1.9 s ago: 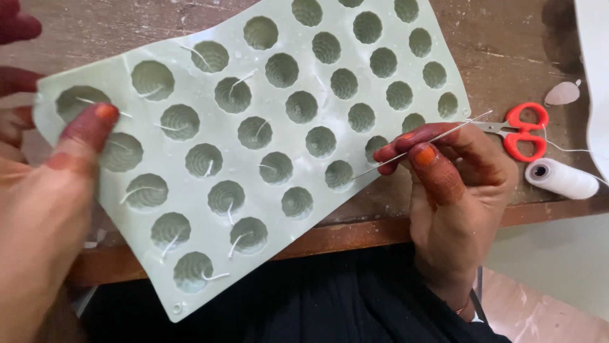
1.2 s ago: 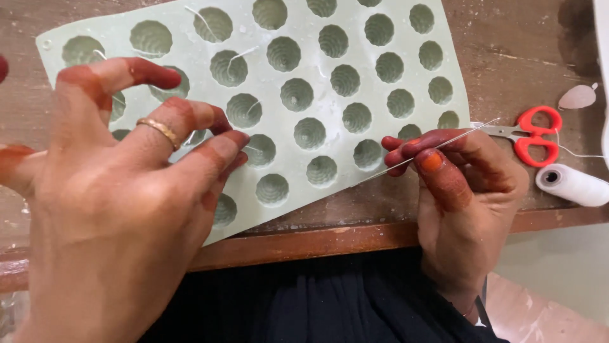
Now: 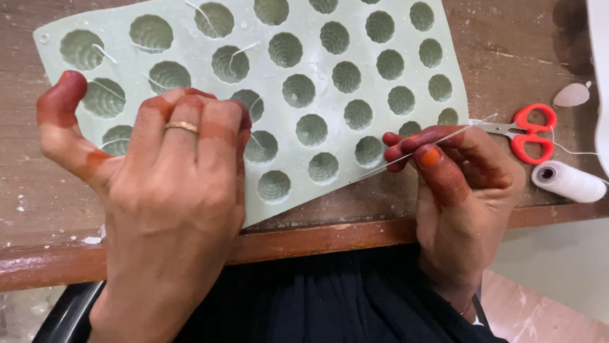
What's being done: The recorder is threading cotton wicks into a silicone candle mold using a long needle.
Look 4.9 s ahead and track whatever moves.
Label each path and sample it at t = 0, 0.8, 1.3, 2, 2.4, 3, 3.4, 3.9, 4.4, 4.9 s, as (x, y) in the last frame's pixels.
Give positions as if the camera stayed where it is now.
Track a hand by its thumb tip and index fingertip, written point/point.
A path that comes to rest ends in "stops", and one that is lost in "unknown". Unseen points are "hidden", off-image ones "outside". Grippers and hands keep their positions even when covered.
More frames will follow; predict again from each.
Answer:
long metal needle: (415, 153) (381, 207) (246, 255) (375, 181) (376, 185) (352, 186) (358, 187) (324, 179) (337, 188) (338, 192)
bunch of cut white wicks: hidden (482, 132) (478, 125) (451, 171) (414, 180) (428, 166) (400, 173) (432, 170) (463, 143) (463, 143)
single white cotton wick: hidden hidden hidden hidden hidden hidden hidden (362, 175) (368, 184) (375, 185)
left hand: (227, 139)/(222, 134) (374, 242)/(391, 267) (275, 239)/(276, 233) (397, 199)/(379, 171) (393, 198)/(381, 177) (365, 180)/(351, 177) (370, 182)/(360, 178) (339, 175)/(324, 184) (353, 185)/(336, 187) (354, 188)/(340, 191)
right hand: (428, 150)/(419, 151) (387, 207)/(374, 211) (456, 136)/(479, 100) (459, 167)/(475, 161) (425, 173)/(444, 159) (472, 148)/(486, 135) (383, 206)/(402, 153) (453, 148)/(464, 143) (365, 204)/(390, 163) (369, 191)/(382, 169)

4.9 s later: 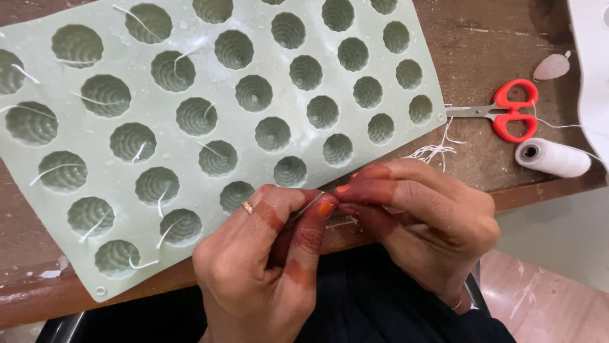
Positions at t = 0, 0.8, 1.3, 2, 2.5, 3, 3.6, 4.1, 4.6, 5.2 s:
pale green silicone candle mold: (239, 100) (239, 100) (239, 100) (239, 100) (239, 100) (239, 100) (239, 100) (239, 100) (239, 100) (265, 83)
long metal needle: (308, 206) (354, 197) (351, 195) (351, 194) (351, 194) hidden hidden (332, 234) (473, 203) (362, 193)
single white cotton wick: (348, 195) (361, 193) (359, 191) (358, 191) (359, 190) (359, 192) (359, 196) (357, 193) (497, 193) (453, 215)
left hand: (325, 200)/(311, 204) (335, 204)/(327, 189) (335, 201)/(329, 187) (338, 205)/(324, 188) (343, 209)/(323, 189) (344, 212)/(335, 194) (341, 214)/(332, 200) (323, 242)/(305, 215) (225, 227)/(230, 213) (259, 176)/(263, 182)
right hand: (344, 200)/(355, 178) (369, 201)/(374, 191) (362, 198)/(369, 190) (362, 199)/(372, 193) (358, 199)/(371, 192) (362, 208)/(364, 199) (344, 226)/(366, 203) (366, 192)/(394, 181) (493, 208)/(510, 197) (434, 198)/(445, 193)

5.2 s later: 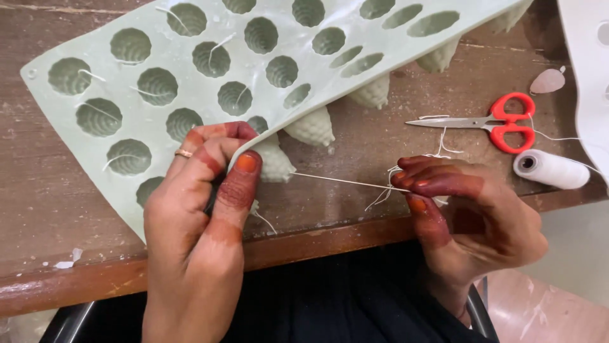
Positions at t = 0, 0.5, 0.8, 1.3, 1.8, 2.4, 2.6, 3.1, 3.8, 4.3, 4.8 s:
long metal needle: (352, 182) (349, 192) (350, 192) (348, 192) (352, 190) (358, 177) (356, 173) (359, 172) (321, 158) (293, 136) (279, 154)
single white cotton wick: (438, 201) (425, 221) (425, 224) (421, 223) (422, 219) (420, 192) (416, 182) hidden hidden hidden (326, 203)
left hand: (252, 159)/(257, 167) (243, 160)/(251, 159) (244, 160)/(256, 157) (246, 159)/(251, 156) (262, 169)/(253, 154) (273, 177)/(255, 139) (270, 174)/(252, 136) (277, 182)/(257, 145) (293, 188)/(273, 153) (302, 186)/(276, 152) (248, 162)/(198, 117)
right hand: (419, 185)/(430, 181) (412, 217)/(422, 193) (410, 233)/(425, 193) (409, 229)/(423, 193) (395, 226)/(412, 192) (402, 191)/(402, 187) (400, 184)/(403, 177) (384, 177)/(384, 172) (365, 184)/(363, 174) (359, 174)/(356, 164) (343, 182)/(339, 170)

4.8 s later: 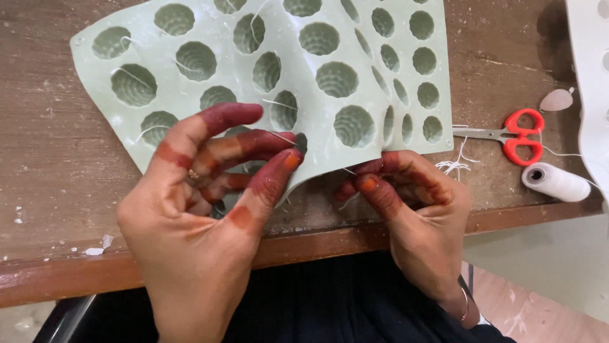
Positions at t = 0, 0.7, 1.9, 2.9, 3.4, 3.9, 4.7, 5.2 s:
pale green silicone candle mold: (293, 81) (302, 97) (297, 93) (299, 90) (295, 94) (296, 100) stops
long metal needle: (309, 151) hidden hidden hidden (437, 163) (454, 148) (448, 149) (440, 145)
single white cotton wick: (348, 201) hidden hidden hidden hidden (264, 186) stops
left hand: (287, 154)/(242, 108) (295, 164)/(287, 145) (325, 180)/(306, 159) (309, 195)/(312, 155) (311, 192)/(309, 157) (279, 192)/(286, 188) (286, 185)/(274, 178) (273, 187)/(258, 175)
right hand: (364, 182)/(360, 170) (324, 182)/(320, 161) (320, 194)/(321, 170) (355, 170)/(357, 175) (482, 157)/(472, 167) (501, 146)/(492, 141) (483, 140)/(469, 143) (474, 136)/(459, 138)

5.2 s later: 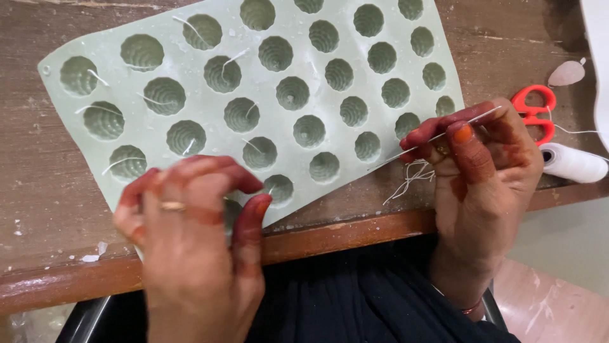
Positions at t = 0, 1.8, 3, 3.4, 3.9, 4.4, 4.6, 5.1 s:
long metal needle: (433, 139) hidden (435, 205) (404, 211) (363, 210) (383, 216) (389, 225) (356, 208)
bunch of cut white wicks: (414, 176) (414, 176) (474, 188) (457, 176) (477, 148) (493, 148) (499, 148) (499, 148)
single white cotton wick: hidden hidden hidden hidden (388, 189) (395, 198) (398, 209) (398, 184)
left hand: (262, 195)/(244, 185) (173, 256)/(183, 289) (439, 223)/(422, 184) (407, 215)/(396, 193) (372, 209)/(357, 189) (382, 213)/(375, 197) (387, 222)/(380, 204) (364, 203)/(354, 188)
right hand: (467, 127)/(453, 130) (486, 148)/(498, 137) (487, 173)/(493, 168) (475, 164)/(486, 157) (496, 143)/(509, 128) (421, 201)/(431, 176) (411, 204)/(416, 182) (427, 170)/(442, 157)

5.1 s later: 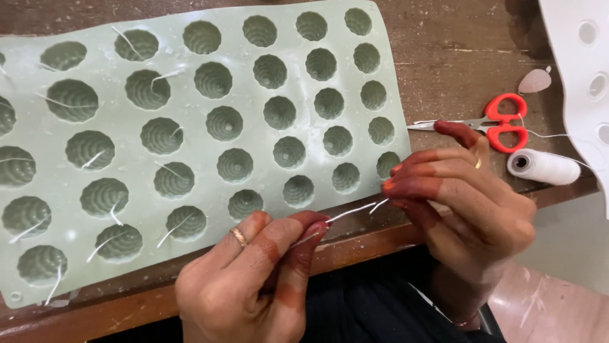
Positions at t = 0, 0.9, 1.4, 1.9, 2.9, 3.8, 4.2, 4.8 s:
long metal needle: (306, 239) (327, 233) (314, 228) (325, 206) (355, 212) stops
single white cotton wick: (350, 212) hidden hidden (375, 206) (362, 206) stops
left hand: (316, 232)/(302, 218) (334, 233)/(323, 218) (334, 228)/(320, 211) (310, 207)/(313, 192) (340, 220)/(332, 208) (340, 220)/(335, 205) (338, 221)/(335, 207) (338, 222)/(333, 210)
right hand: (383, 193)/(397, 180) (357, 228)/(361, 206) (347, 226)/(359, 203) (380, 207)/(386, 197) (371, 208)/(377, 201) (372, 211)/(376, 205) (369, 212)/(375, 204) (364, 212)/(371, 206)

